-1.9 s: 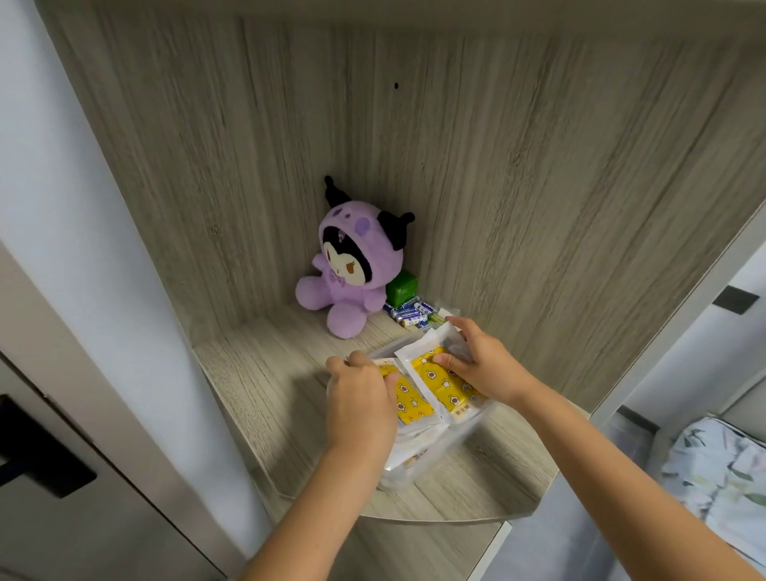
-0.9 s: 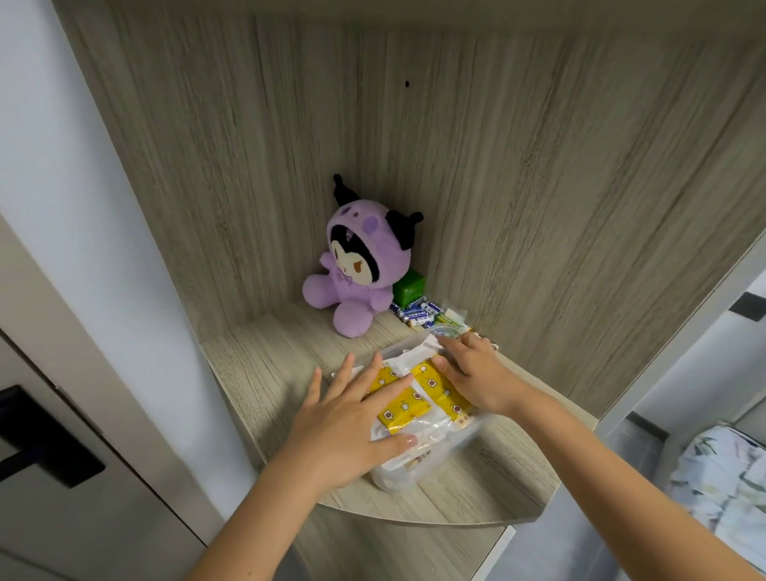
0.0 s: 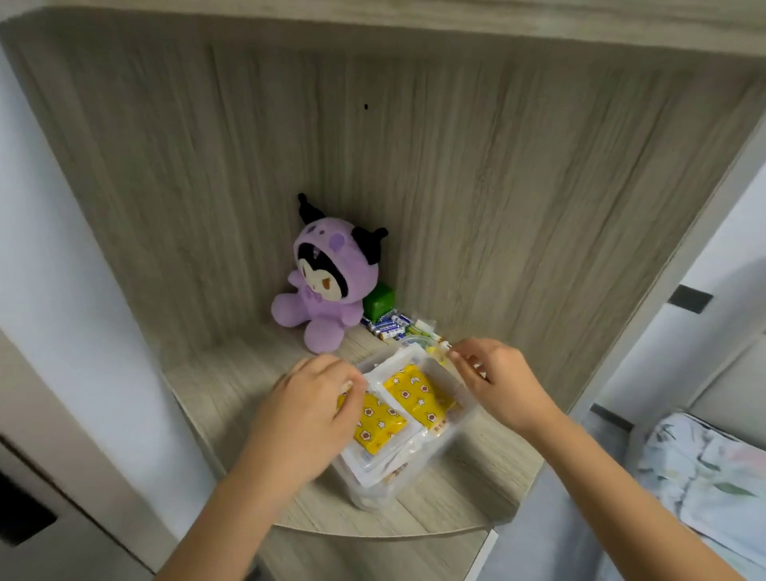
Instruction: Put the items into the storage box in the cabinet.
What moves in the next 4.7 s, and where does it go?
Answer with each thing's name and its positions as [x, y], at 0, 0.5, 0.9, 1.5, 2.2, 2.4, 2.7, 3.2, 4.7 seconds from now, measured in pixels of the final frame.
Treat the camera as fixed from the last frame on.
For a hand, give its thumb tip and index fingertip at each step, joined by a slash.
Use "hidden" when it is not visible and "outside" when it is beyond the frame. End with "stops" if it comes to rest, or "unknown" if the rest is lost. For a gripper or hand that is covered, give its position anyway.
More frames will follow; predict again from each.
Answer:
left hand: [367, 383]/[368, 382] outside unknown
right hand: [452, 354]/[447, 358] outside unknown

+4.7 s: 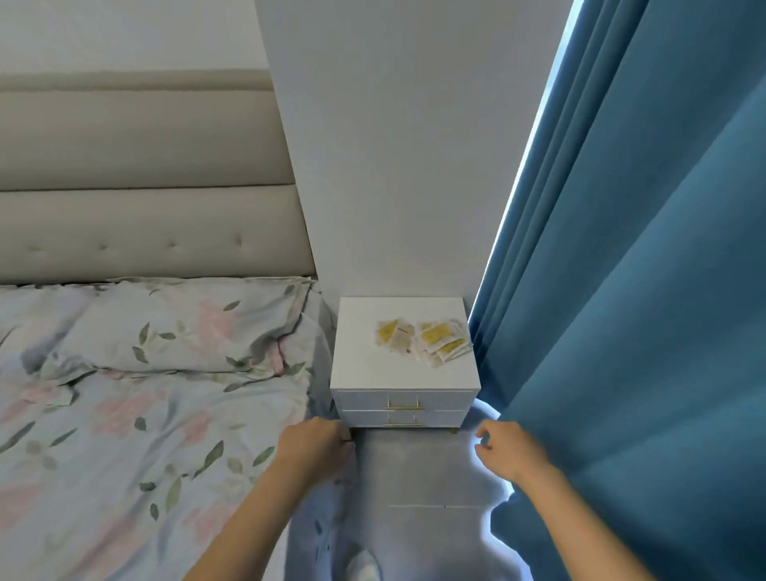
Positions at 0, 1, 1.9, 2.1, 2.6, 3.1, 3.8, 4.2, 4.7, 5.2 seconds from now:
white packet with printed label: [401, 338] [401, 338] [397, 340] [394, 341] [401, 341] [410, 341] [407, 346] [411, 347] [406, 345] [344, 328]
bunch of yellow patterned packets: [440, 338] [440, 338] [439, 340] [439, 334] [436, 328] [432, 327] [451, 341] [449, 336] [444, 335] [397, 303]
left hand: [350, 433]/[345, 434] [399, 330]/[396, 326] [398, 334]/[391, 338] [395, 335]/[393, 339] [400, 334]/[401, 333] [412, 334]/[415, 332] [408, 340]/[407, 339] [410, 340]/[409, 340] [404, 338]/[404, 338] [343, 321]/[346, 319]
right hand: [484, 437]/[474, 431] [439, 344]/[430, 319] [440, 351]/[437, 326] [429, 341]/[439, 321] [436, 320]/[438, 317] [425, 326]/[425, 322] [444, 331]/[454, 339] [443, 330]/[455, 332] [436, 328]/[449, 320] [390, 293]/[392, 291]

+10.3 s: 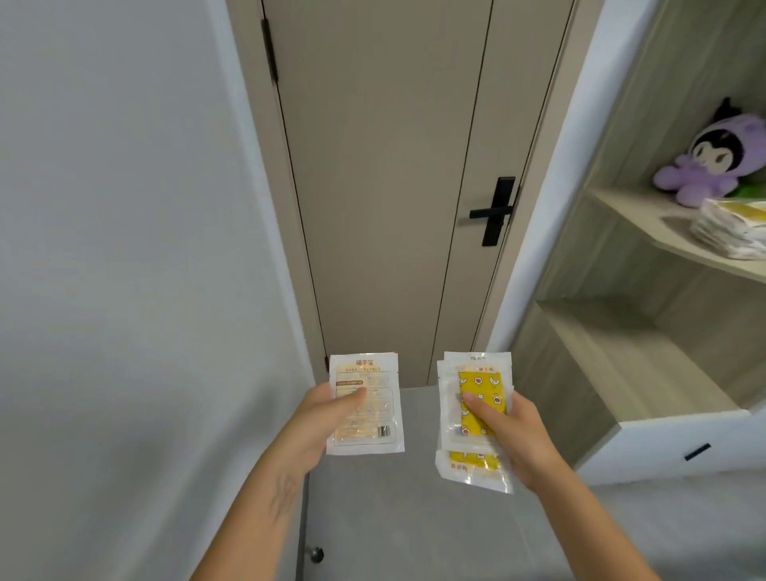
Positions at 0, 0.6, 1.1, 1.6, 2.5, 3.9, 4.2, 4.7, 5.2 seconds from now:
white packet with printed label: [365, 403] [505, 241] [674, 206] [749, 184] outside outside outside outside outside
bunch of yellow patterned packets: [476, 416] [578, 263] [755, 225] outside outside outside outside outside outside
left hand: [366, 391]/[372, 386] [509, 233]/[513, 234] [678, 198]/[682, 200] [754, 174]/[759, 172] outside outside outside outside outside/[765, 179]
right hand: [464, 399]/[463, 396] [573, 250]/[575, 253] [752, 208]/[755, 214] outside outside outside outside outside outside

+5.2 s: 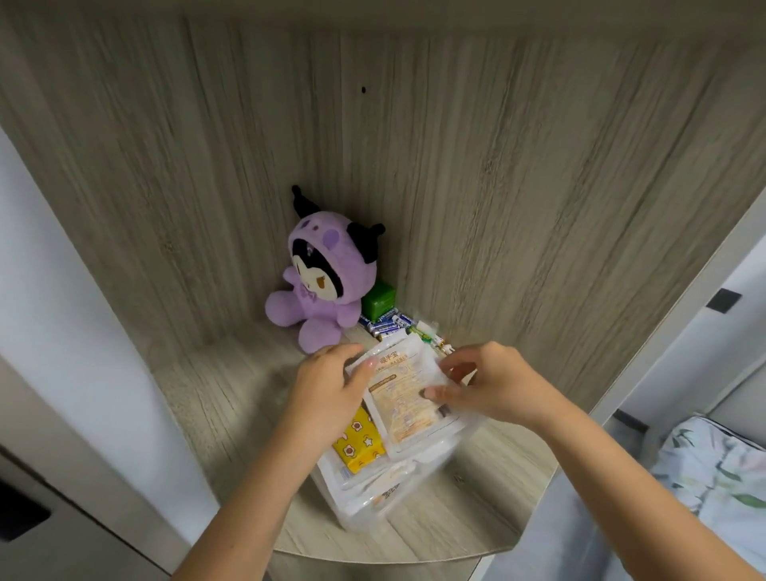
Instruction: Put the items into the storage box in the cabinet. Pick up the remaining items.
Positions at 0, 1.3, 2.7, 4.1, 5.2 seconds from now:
white packet with printed label: [403, 395] [396, 372] [430, 360] [449, 370] hidden
bunch of yellow patterned packets: [409, 395] [399, 370] hidden hidden hidden
left hand: [374, 352]/[367, 337] [386, 451]/[339, 364] [460, 407]/[426, 372] [393, 362]/[395, 360] unknown
right hand: [420, 389]/[434, 368] [399, 372]/[391, 356] [449, 356]/[450, 348] [466, 356]/[464, 353] unknown

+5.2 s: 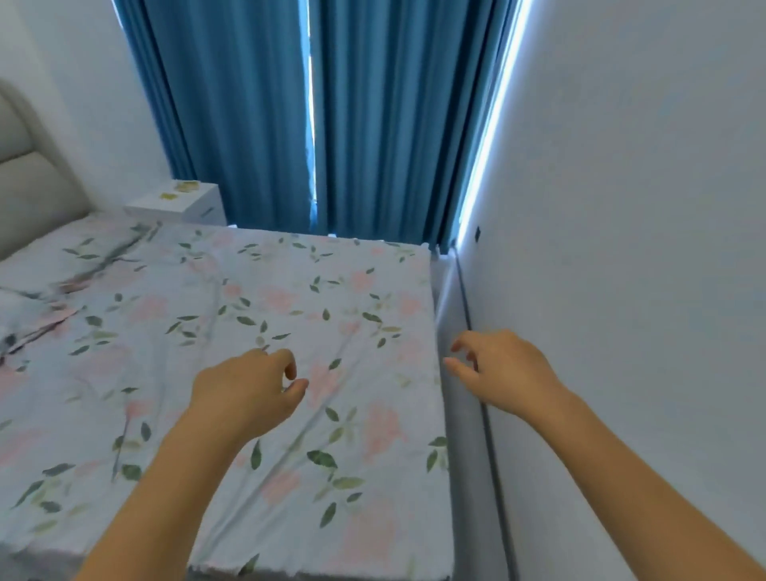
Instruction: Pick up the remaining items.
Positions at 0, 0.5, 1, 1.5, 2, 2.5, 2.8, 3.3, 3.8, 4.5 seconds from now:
left hand: [314, 366]/[300, 365] [482, 323]/[468, 327] [475, 235]/[464, 241] [472, 184]/[466, 185] [447, 139]/[442, 142] [392, 129]/[388, 133] [354, 117]/[348, 119] [288, 112]/[282, 116] [224, 126]/[218, 130] [178, 162]/[174, 168]
right hand: [440, 353]/[448, 342] [562, 328]/[563, 330] [541, 235]/[540, 236] [505, 182]/[505, 180] [477, 139]/[477, 140] [416, 122]/[415, 123] [373, 110]/[370, 110] [299, 108]/[293, 108] [233, 118]/[228, 120] [192, 155]/[191, 156]

